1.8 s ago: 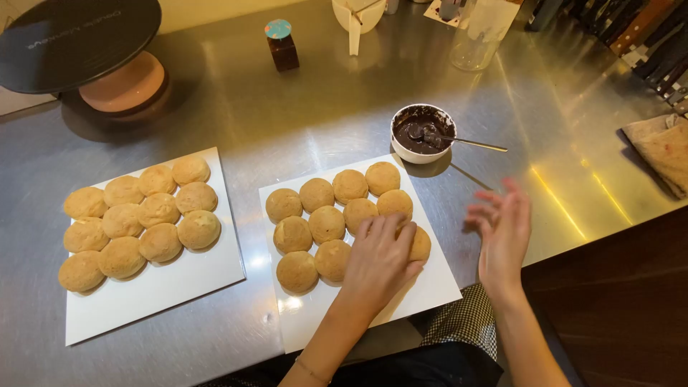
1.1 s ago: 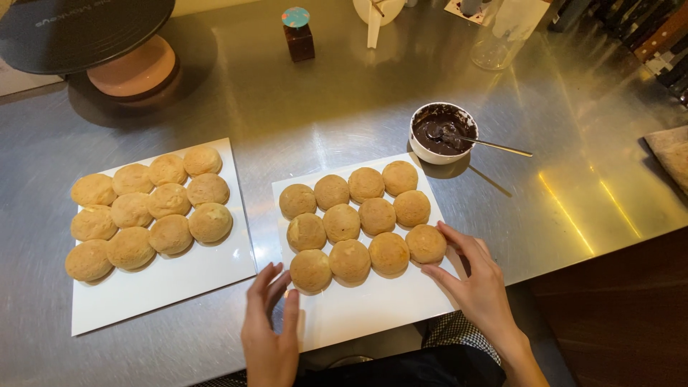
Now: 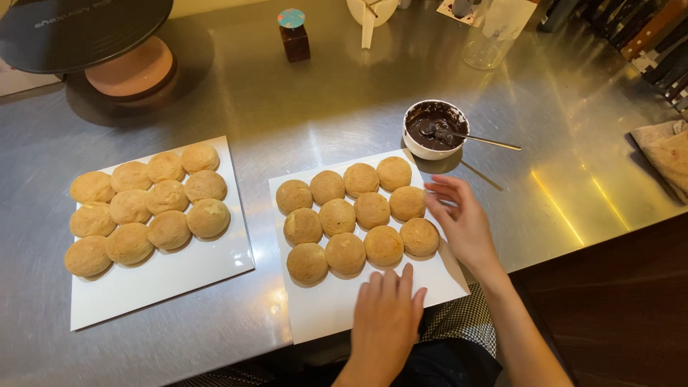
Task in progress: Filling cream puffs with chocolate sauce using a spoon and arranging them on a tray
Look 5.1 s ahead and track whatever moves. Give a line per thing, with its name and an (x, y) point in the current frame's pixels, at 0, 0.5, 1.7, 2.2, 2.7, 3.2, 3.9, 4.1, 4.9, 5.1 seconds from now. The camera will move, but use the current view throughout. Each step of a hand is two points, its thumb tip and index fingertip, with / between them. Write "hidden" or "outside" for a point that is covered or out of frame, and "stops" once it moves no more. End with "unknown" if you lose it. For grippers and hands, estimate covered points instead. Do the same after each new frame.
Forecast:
long metal spoon: (473, 138) (473, 138) (473, 138) (473, 138) (473, 138) (473, 138) (459, 146) (470, 149) (484, 138) (475, 195)
golden cream puff: (407, 203) (407, 203) (407, 203) hidden hidden hidden (411, 210) (417, 205) (333, 167) (334, 169)
left hand: (426, 290)/(409, 267) (437, 286)/(416, 263) outside outside outside (167, 312)/(159, 297) (426, 224)/(401, 194) (429, 218)/(408, 189) (330, 157)/(330, 152) (339, 163)/(328, 153)
right hand: (428, 199)/(434, 179) (448, 243)/(451, 225) (247, 308)/(217, 315) outside outside (361, 247)/(330, 231) (475, 146)/(459, 149) (498, 140)/(475, 151) (521, 156)/(512, 153) (545, 197)/(502, 207)

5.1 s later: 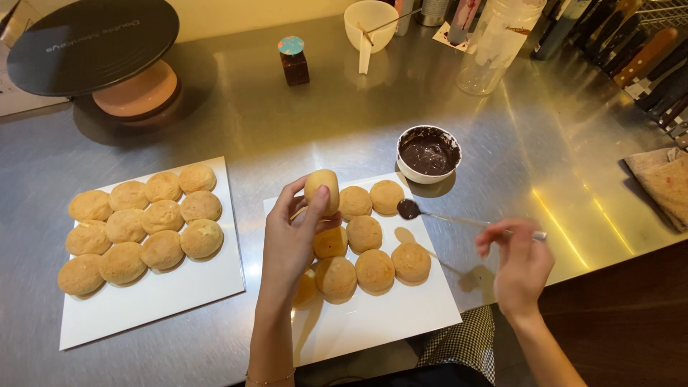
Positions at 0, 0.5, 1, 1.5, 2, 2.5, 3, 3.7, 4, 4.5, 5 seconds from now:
long metal spoon: (464, 220) (441, 245) (454, 241) (474, 217) (495, 207) (471, 166) (461, 168) stops
golden cream puff: (321, 192) (337, 191) (368, 195) (402, 219) (399, 226) stops
left hand: (324, 189)/(316, 177) (347, 195)/(333, 184) (381, 197)/(358, 189) (420, 227)/(384, 207) (397, 203)/(375, 203) (346, 214)/(330, 198) (338, 243)/(306, 227) (347, 236)/(311, 218) (340, 219)/(312, 196) (336, 212)/(315, 196) (386, 179)/(368, 173)
right hand: (533, 224)/(492, 232) (479, 261)/(455, 257) (496, 251)/(468, 255) (521, 229)/(502, 229) (550, 228)/(525, 224) (484, 172)/(496, 165) (356, 252)/(370, 219) (366, 226)/(377, 200) (339, 217)/(343, 187) (342, 212)/(347, 191) (439, 180)/(440, 214)

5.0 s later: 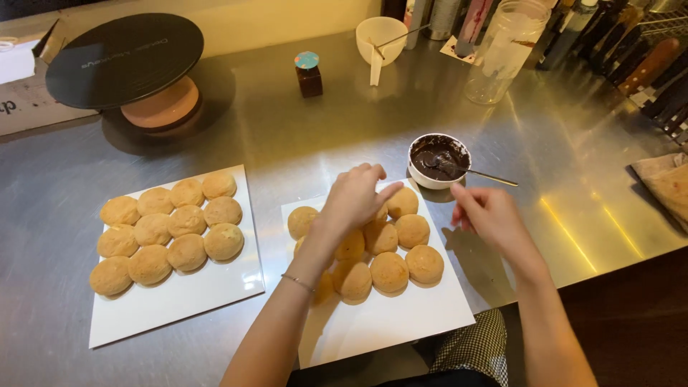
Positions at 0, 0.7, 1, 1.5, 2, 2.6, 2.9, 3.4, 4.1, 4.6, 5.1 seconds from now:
long metal spoon: (473, 172) (471, 172) (490, 170) (481, 168) (442, 216) (448, 210) (470, 202) (496, 202) (499, 157) (470, 177) (479, 168)
golden cream puff: (402, 202) (387, 169) (362, 155) (364, 151) (373, 157) (388, 162) (388, 160) (410, 191) (410, 200) stops
left hand: (401, 185)/(382, 179) (407, 179)/(380, 166) (374, 141)/(359, 145) (381, 140)/(360, 144) (391, 148)/(367, 150) (408, 155)/(382, 153) (408, 154)/(382, 152) (425, 196)/(404, 181) (420, 191)/(412, 188) (382, 191)/(370, 179) (394, 217)/(372, 194)
right hand: (452, 185)/(453, 219) (491, 165)/(472, 175) (531, 166)/(505, 173) (526, 182)/(507, 181) (462, 222)/(447, 226) (476, 215)/(456, 223) (511, 199)/(486, 207) (547, 215)/(520, 214) (534, 159)/(507, 161) (492, 169)/(472, 178) (522, 183)/(506, 182)

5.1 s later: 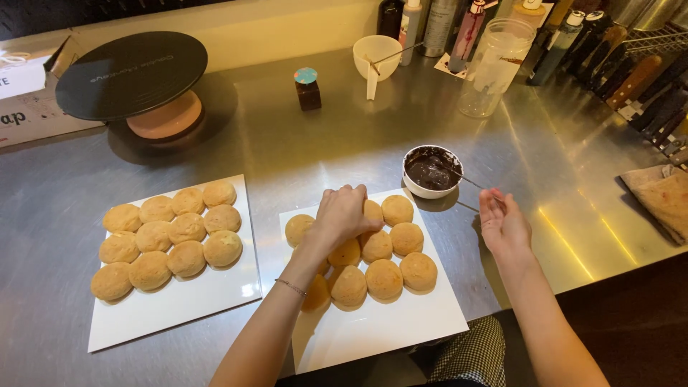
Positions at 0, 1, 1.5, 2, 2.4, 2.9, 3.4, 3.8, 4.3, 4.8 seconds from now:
long metal spoon: (469, 181) (389, 226) (401, 220) (428, 201) (464, 197) (479, 186) (457, 181) (466, 177) (469, 173) (361, 227)
golden cream puff: (369, 214) (305, 172) (314, 168) (337, 176) (361, 211) (363, 217) stops
golden cream puff: (331, 222) (331, 222) (331, 222) (331, 222) (332, 222) (334, 223) (335, 223) (331, 211) (284, 178) (278, 174)
left hand: (384, 228)/(364, 206) (298, 153)/(310, 162) (317, 154)/(318, 158) (354, 178)/(336, 159) (374, 219)/(366, 194) (375, 210)/(367, 200) (349, 232)/(335, 210) (344, 216)/(330, 198) (264, 160)/(290, 175) (269, 163)/(286, 169)
right hand: (510, 196)/(495, 195) (407, 229)/(395, 236) (421, 219)/(407, 227) (473, 196)/(450, 203) (506, 202)/(483, 203) (528, 193)/(501, 193) (479, 179)/(463, 188) (496, 175)/(475, 182) (503, 193)/(490, 191) (374, 230)/(367, 235)

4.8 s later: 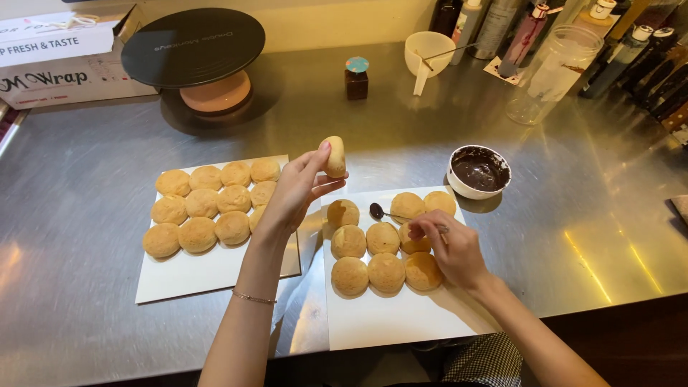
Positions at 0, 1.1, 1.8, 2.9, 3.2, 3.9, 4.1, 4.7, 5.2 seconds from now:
long metal spoon: (406, 218) (422, 204) (487, 189) (525, 183) (519, 186) (460, 160) (448, 165) (370, 219) (371, 217)
golden cream puff: (334, 157) (342, 157) (375, 205) (376, 211) stops
golden cream puff: (343, 214) (343, 214) hidden (347, 214) (348, 212) (343, 210) (338, 200) (299, 183) (305, 179)
left hand: (327, 145)/(337, 154) (350, 148)/(339, 147) (385, 216)/(378, 190) (360, 221)/(339, 203) (360, 219)/(339, 204) (358, 217)/(337, 200) (351, 199)/(330, 191) (277, 173)/(308, 180) (293, 171)/(312, 177)
right hand: (420, 223)/(411, 227) (452, 201)/(433, 208) (549, 192)/(515, 194) (556, 177)/(528, 186) (556, 200)/(542, 199) (506, 176)/(491, 174) (496, 178)/(479, 177) (384, 224)/(374, 226) (384, 219)/(377, 225)

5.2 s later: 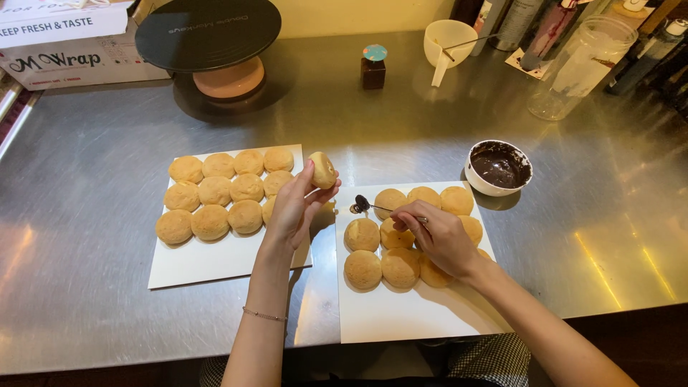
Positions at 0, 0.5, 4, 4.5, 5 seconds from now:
long metal spoon: (390, 211) (411, 191) (533, 185) (533, 185) (519, 187)
white square tray of cream puffs: (418, 260) (418, 260) (55, 288) (113, 263) (166, 240)
white square tray of cream puffs: (232, 215) (232, 215) (337, 246) (380, 269) (380, 269)
golden cream puff: (468, 230) hidden (82, 217) (138, 197) (188, 180)
golden cream puff: (456, 201) hidden (62, 204) (118, 185) (170, 168)
golden cream puff: (424, 200) (424, 200) (26, 231) (88, 210) (145, 190)
golden cream puff: (390, 203) (390, 203) outside (57, 239) (121, 216)
golden cream puff: (321, 170) (322, 168) outside (21, 272) (94, 243)
left hand: (309, 161)/(327, 168) (331, 163)/(315, 158) outside unknown
right hand: (401, 213)/(393, 219) (449, 173)/(429, 187) (374, 357)/(363, 304) (514, 257)/(519, 243) (538, 185)/(519, 186)

